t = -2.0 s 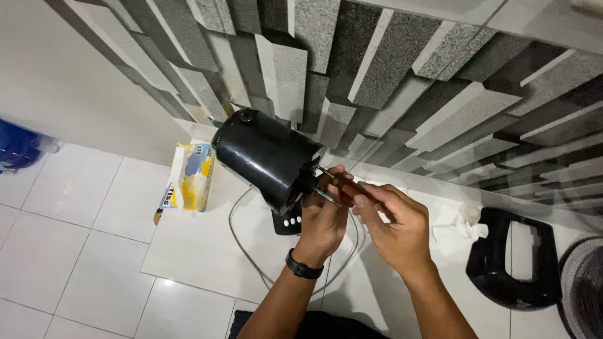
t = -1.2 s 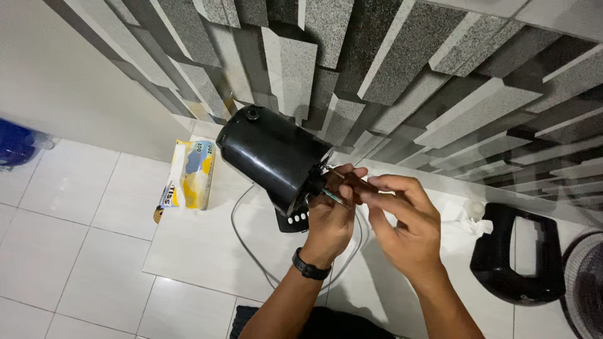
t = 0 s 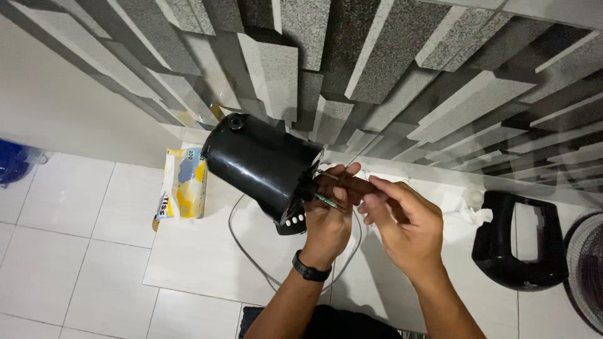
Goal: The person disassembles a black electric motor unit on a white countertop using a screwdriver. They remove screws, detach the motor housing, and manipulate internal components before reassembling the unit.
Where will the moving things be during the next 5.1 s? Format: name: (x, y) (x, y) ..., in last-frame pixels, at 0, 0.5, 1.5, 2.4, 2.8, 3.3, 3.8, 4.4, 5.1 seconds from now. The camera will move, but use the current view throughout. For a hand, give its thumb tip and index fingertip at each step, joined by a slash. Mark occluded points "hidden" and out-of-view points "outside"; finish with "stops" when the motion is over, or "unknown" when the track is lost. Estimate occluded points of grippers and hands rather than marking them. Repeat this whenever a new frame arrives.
brown-handled screwdriver: (347, 184) (351, 186) (350, 183) (345, 183) (345, 183) (330, 210) (279, 264) (273, 219) (274, 218)
left hand: (339, 190)/(342, 170) (342, 196)/(344, 170) (342, 188)/(349, 167) (335, 189)/(344, 168) (340, 187)/(347, 169) (336, 222)/(340, 209) (282, 272)/(289, 253) (273, 227)/(280, 209) (275, 225)/(280, 206)
right hand: (366, 203)/(369, 180) (365, 203)/(369, 182) (365, 207)/(376, 182) (360, 203)/(367, 179) (356, 197)/(357, 182) (325, 174)/(325, 173) (325, 174)/(326, 170) (324, 176)/(329, 167) (325, 181)/(330, 175)

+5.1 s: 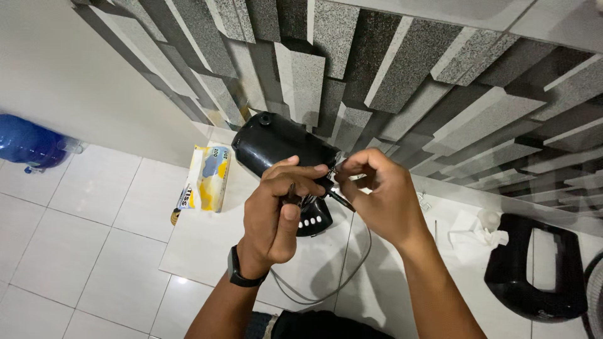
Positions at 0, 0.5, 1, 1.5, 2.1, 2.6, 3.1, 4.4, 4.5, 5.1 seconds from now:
brown-handled screwdriver: (292, 198) (296, 195) (298, 193) (304, 196) (301, 244) (340, 246) (341, 239) (344, 245) (345, 244) (340, 240)
small silver screw: (334, 171) (335, 171) (338, 171) (350, 163) (416, 209) (398, 227) (398, 222) (397, 226) (397, 226) hidden
left hand: (293, 202)/(298, 189) (297, 199)/(303, 185) (300, 198)/(306, 184) (307, 202)/(312, 184) (298, 241)/(306, 237) (340, 248)/(342, 250) (342, 241)/(342, 238) (349, 246)/(344, 242) (349, 245)/(345, 241) (343, 243)/(342, 242)
right hand: (340, 177)/(344, 171) (337, 176)/(347, 177) (343, 174)/(342, 170) (355, 172)/(353, 163) (416, 216)/(419, 206) (394, 232)/(397, 226) (395, 228)/(400, 215) (390, 232)/(398, 223) (392, 232)/(399, 224) (396, 235)/(399, 226)

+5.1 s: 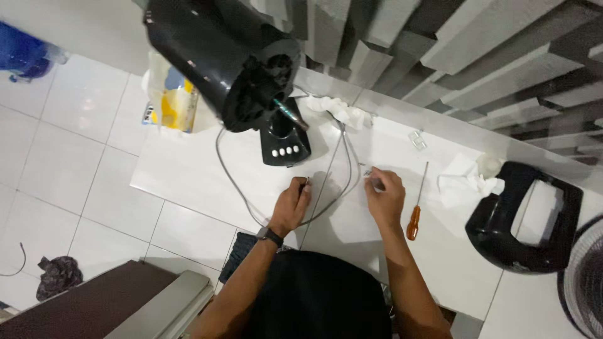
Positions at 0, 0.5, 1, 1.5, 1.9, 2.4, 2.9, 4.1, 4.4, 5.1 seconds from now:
brown-handled screwdriver: (305, 184) (307, 185) (271, 135) (266, 130) (268, 128) (271, 128) (264, 135) (268, 125) (266, 132) (267, 134)
left hand: (307, 187)/(308, 185) (305, 191)/(296, 186) (223, 166)/(194, 165) (243, 141)/(124, 60) (230, 128)/(146, 58) (228, 125)/(152, 67) (230, 126)/(152, 67) (255, 128)/(276, 128) (252, 127)/(271, 122) (247, 126)/(265, 116)
right hand: (367, 180)/(371, 171) (309, 206)/(308, 188) (274, 151)/(277, 135) (267, 145)/(270, 133) (273, 137)/(273, 135) (278, 133)/(277, 138) (263, 148)/(269, 131) (277, 140)/(277, 115) (263, 154)/(266, 131) (270, 154)/(275, 127)

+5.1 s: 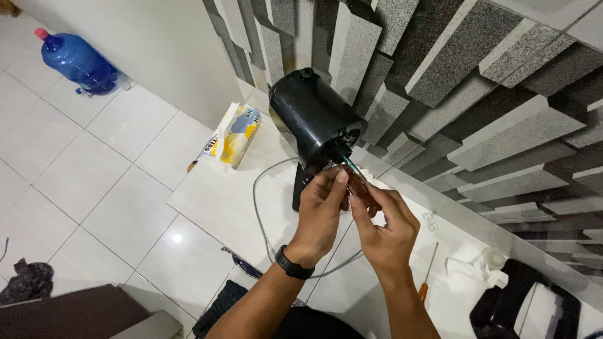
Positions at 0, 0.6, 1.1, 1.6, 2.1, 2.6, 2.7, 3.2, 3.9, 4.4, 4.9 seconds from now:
right hand: (352, 198)/(366, 179) (351, 198)/(362, 182) (355, 200)/(363, 187) (354, 203)/(361, 187) (356, 203)/(368, 185) (357, 200)/(366, 182) (357, 199)/(365, 182) (356, 199)/(362, 185) (358, 200)/(367, 184) (356, 202)/(367, 189) (356, 202)/(368, 192)

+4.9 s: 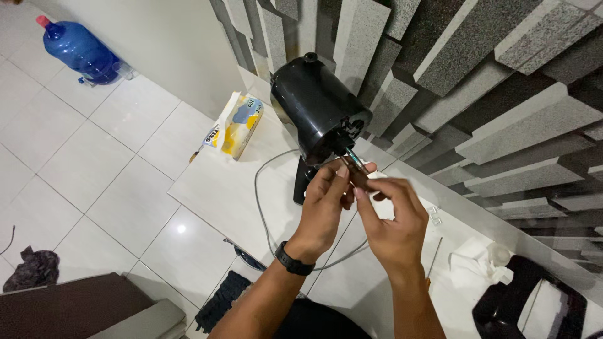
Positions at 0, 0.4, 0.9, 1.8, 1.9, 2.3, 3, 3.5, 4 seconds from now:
left hand: (343, 167)/(358, 166) (340, 166)/(354, 163) (345, 167)/(355, 162) (342, 166)/(355, 157) (343, 165)/(356, 156) (342, 163)/(362, 161) (340, 166)/(360, 162) (337, 173)/(345, 170) (306, 145)/(293, 132)
right hand: (358, 191)/(370, 181) (356, 189)/(367, 176) (354, 189)/(358, 176) (357, 193)/(366, 174) (357, 194)/(373, 168) (355, 193)/(363, 178) (354, 191)/(363, 175) (356, 185)/(366, 170) (351, 186)/(361, 169)

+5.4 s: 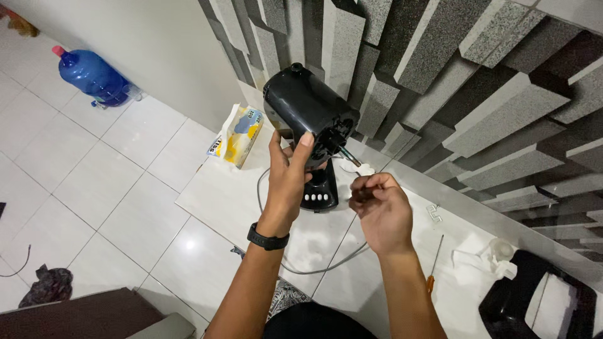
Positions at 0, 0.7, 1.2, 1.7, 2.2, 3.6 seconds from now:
brown-handled screwdriver: (363, 193) (350, 166) (361, 183) (429, 253) (422, 254) (430, 250)
small silver screw: hidden (327, 154) (345, 165) (419, 230) (409, 238) hidden
left hand: (307, 136)/(278, 132) (304, 137)/(279, 129) (308, 144)/(290, 133) (327, 198)/(318, 180) (380, 260)/(375, 247) (364, 229)/(358, 212)
right hand: (379, 188)/(372, 186) (329, 153)/(332, 154) (347, 169)/(349, 169) (420, 234)/(422, 232) (409, 240)/(413, 241) (421, 243)/(430, 232)

